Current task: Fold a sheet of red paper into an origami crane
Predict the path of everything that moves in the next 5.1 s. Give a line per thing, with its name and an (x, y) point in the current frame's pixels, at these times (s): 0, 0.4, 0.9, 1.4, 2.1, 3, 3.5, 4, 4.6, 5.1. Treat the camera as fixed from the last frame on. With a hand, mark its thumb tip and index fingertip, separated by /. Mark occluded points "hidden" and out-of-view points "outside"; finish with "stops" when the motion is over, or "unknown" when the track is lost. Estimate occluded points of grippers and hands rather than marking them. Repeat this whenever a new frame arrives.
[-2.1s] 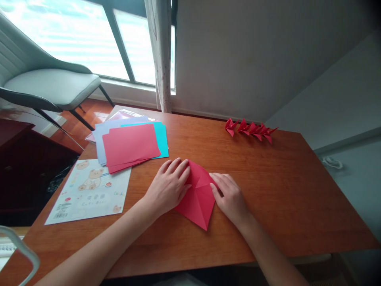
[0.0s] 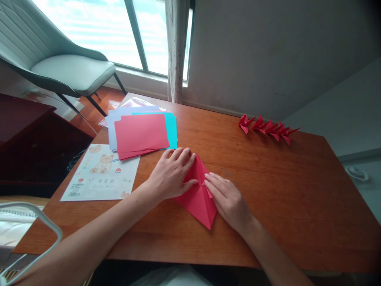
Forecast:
left hand: (197, 180)/(196, 157) (197, 179)/(196, 156) (196, 178)/(197, 156) (196, 178)/(197, 156) (196, 179)/(200, 164) (200, 194)/(203, 178) stops
right hand: (214, 191)/(203, 182) (213, 191)/(202, 184) (211, 193)/(200, 186) (210, 193)/(200, 186) (211, 192)/(200, 186) (206, 170)/(208, 170) (203, 164)/(208, 166) (191, 144)/(198, 145) (207, 172)/(213, 171) (196, 150)/(202, 152)

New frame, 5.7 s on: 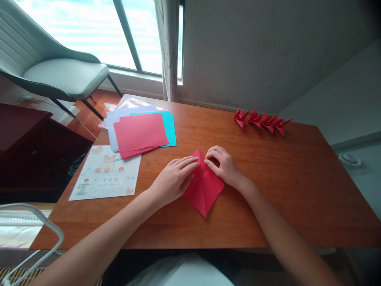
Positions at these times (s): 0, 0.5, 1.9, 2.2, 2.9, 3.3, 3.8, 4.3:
partly folded red origami paper: (203, 184) (194, 191) (197, 193) stops
left hand: (190, 175)/(200, 164) (188, 168)/(186, 160) (184, 189)/(191, 167) (182, 192)/(189, 169) (183, 195)/(197, 176) (184, 195)/(196, 171) (181, 193)/(189, 169) (181, 194)/(189, 171)
right hand: (206, 159)/(206, 161) (199, 170)/(203, 167) (198, 173)/(193, 170) (199, 174)/(192, 171) (199, 173)/(192, 163) (199, 174)/(192, 169) (197, 176)/(189, 172) (197, 176)/(188, 173)

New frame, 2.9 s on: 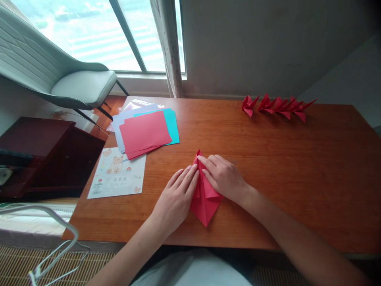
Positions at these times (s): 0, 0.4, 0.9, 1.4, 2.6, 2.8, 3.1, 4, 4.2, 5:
left hand: (189, 192)/(202, 172) (189, 192)/(200, 168) (186, 190)/(192, 166) (186, 192)/(193, 168) (190, 194)/(203, 173) stops
right hand: (204, 169)/(197, 159) (204, 170)/(197, 166) (202, 172)/(194, 169) (203, 172)/(193, 170) (204, 171)/(196, 159) (204, 171)/(196, 159) (204, 171)/(196, 159) (205, 171)/(196, 160) (204, 171)/(197, 160) (204, 171)/(196, 166)

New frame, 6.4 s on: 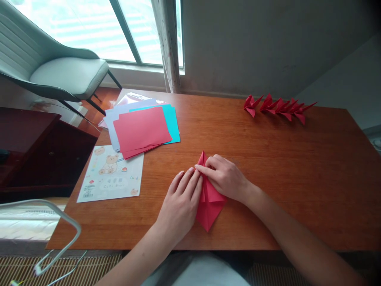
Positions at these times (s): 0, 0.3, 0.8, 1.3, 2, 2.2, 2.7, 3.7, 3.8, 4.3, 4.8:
right hand: (205, 173)/(196, 168) (206, 172)/(195, 168) (206, 171)/(197, 166) (209, 168)/(198, 162) (211, 161)/(201, 151) (212, 160)/(202, 151) (209, 164)/(203, 158) (205, 173)/(194, 171) (205, 174)/(193, 174) (208, 164)/(197, 159) (210, 161)/(202, 148)

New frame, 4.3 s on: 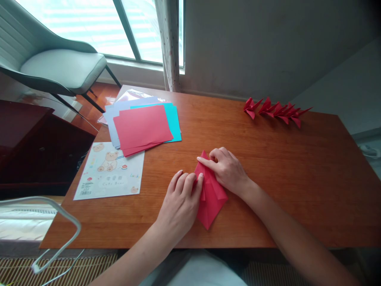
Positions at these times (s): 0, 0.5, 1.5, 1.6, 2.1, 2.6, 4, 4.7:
partly folded red origami paper: (208, 191) (208, 191) (208, 191) (209, 190) (210, 191) (203, 191) (215, 200) (209, 202)
left hand: (195, 192)/(203, 176) (196, 194)/(203, 176) (198, 194)/(208, 179) (198, 194)/(208, 178) (196, 187)/(202, 170) (181, 177)/(186, 165) (197, 192)/(207, 176) (200, 190)/(203, 168)
right hand: (209, 163)/(198, 158) (210, 160)/(203, 148) (202, 150)/(204, 139) (201, 146)/(202, 136) (231, 167)/(224, 152) (226, 186)/(224, 169) (230, 187)/(227, 177) (228, 201)/(215, 192)

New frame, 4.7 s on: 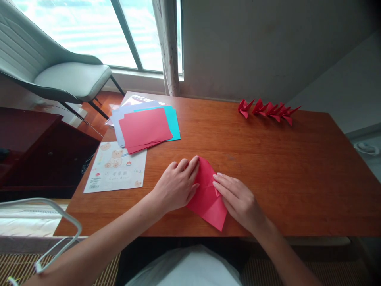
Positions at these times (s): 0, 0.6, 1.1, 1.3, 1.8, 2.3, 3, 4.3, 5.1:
left hand: (198, 183)/(200, 164) (197, 183)/(202, 165) (197, 183)/(201, 165) (197, 183)/(200, 164) (196, 185)/(207, 171) (195, 184)/(204, 168) (200, 193)/(207, 174) stops
right hand: (224, 193)/(211, 184) (219, 199)/(206, 196) stops

